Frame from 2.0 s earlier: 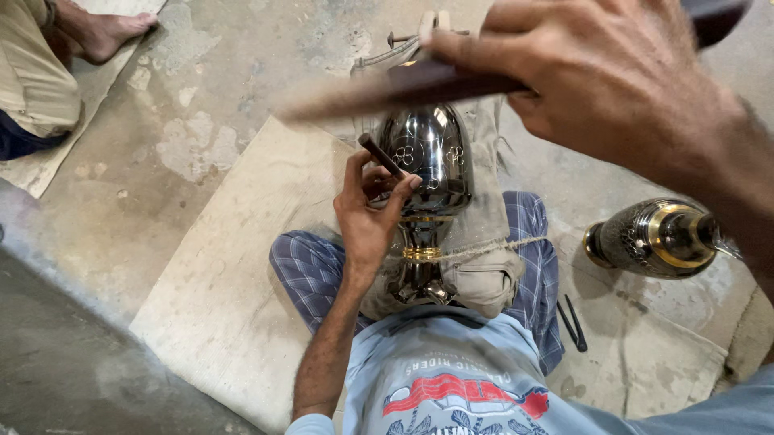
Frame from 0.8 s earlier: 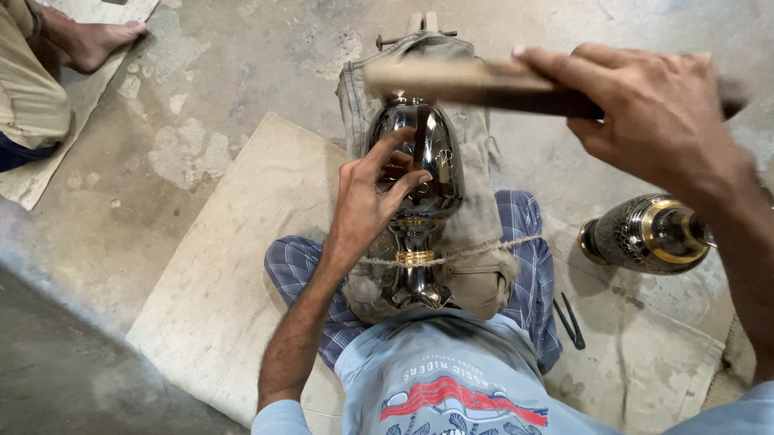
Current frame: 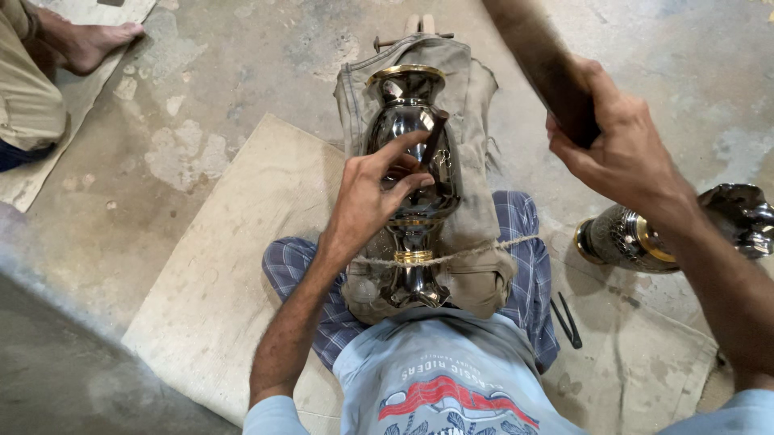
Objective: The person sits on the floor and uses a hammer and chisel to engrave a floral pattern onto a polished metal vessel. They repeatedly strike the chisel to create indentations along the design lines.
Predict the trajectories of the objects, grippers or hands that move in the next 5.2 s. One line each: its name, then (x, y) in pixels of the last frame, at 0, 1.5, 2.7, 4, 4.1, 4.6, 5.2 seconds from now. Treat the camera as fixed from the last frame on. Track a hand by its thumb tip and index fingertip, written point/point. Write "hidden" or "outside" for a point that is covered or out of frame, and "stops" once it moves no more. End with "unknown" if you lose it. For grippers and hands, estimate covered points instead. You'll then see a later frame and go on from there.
wooden mallet stick: (554, 75) (567, 143) (562, 121) (533, 51) (519, 40) (484, 43) (499, 37)
dark metal chisel: (431, 144) (435, 135) (451, 140) (394, 136) (388, 135) (378, 147) (376, 150)
left hand: (427, 182)/(427, 136) (428, 170)/(440, 130) (431, 174)/(447, 134) (408, 165)/(388, 127) (408, 164)/(387, 128) (407, 167)/(376, 139) (409, 172)/(380, 150)
right hand: (558, 129)/(552, 76) (566, 191)/(580, 153) (575, 155)/(573, 103) (551, 59)/(499, 12) (543, 54)/(483, 4) (505, 51)/(436, 17) (538, 48)/(474, 13)

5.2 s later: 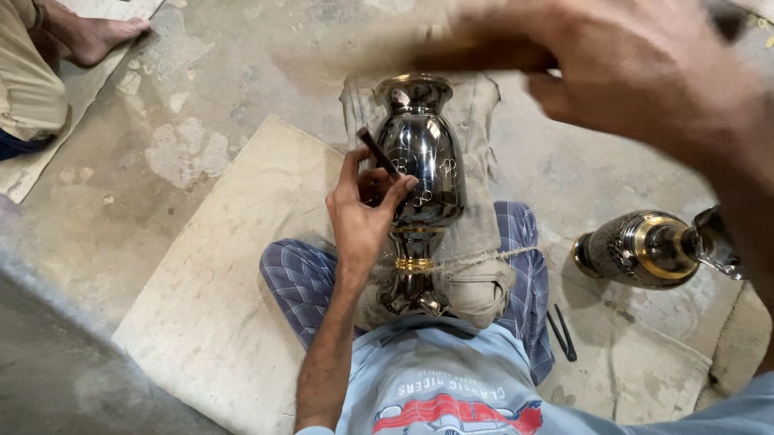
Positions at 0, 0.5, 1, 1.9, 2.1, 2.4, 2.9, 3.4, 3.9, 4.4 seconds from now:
wooden mallet stick: (508, 51) (516, 49) (533, 57) (565, 122) (548, 117) (529, 183) (603, 228) (585, 197) (557, 223) (521, 111)
dark metal chisel: (380, 156) (382, 150) (395, 140) (434, 145) (440, 140) (463, 169) (465, 197) (465, 175) (400, 157) (396, 157)
left hand: (411, 179)/(383, 156) (412, 172)/(382, 146) (418, 170)/(394, 134) (429, 179)/(428, 135) (430, 175)/(438, 132) (432, 193)/(465, 160) (431, 200)/(467, 187) (426, 194)/(460, 165) (414, 186)/(397, 144) (414, 181)/(392, 141)
right hand: (545, 63)/(484, 27) (541, 61)/(498, 26) (553, 72)/(515, 27) (590, 145)/(564, 92) (577, 167)/(575, 119) (555, 216)/(551, 169) (562, 223)/(582, 204) (567, 215)/(580, 184) (478, 265)/(485, 251) (543, 152)/(547, 88)

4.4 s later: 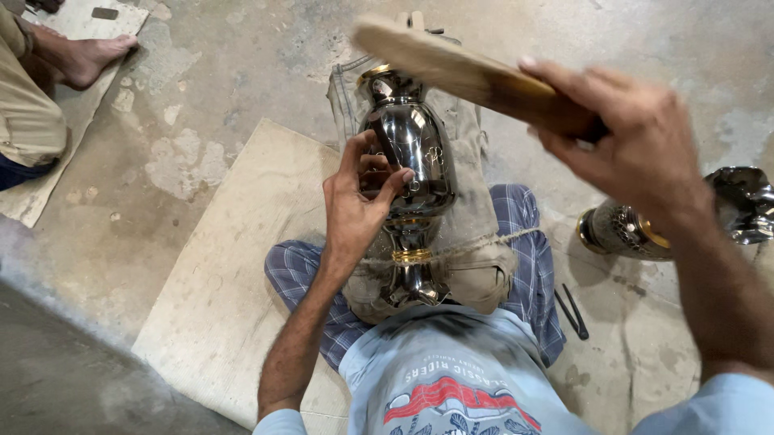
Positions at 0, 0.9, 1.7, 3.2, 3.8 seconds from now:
wooden mallet stick: (508, 91) (542, 92) (543, 105) (596, 156) (535, 195)
dark metal chisel: (388, 150) (401, 143) (415, 146) (453, 176) (453, 190)
left hand: (408, 172)/(383, 133) (409, 171)/(399, 133) (413, 176)/(410, 137) (428, 197)/(453, 165) (424, 205)/(461, 175)
right hand: (534, 131)/(532, 65) (549, 103)/(504, 47) (568, 128)/(535, 77) (574, 193)/(587, 155) (565, 210)/(573, 185)

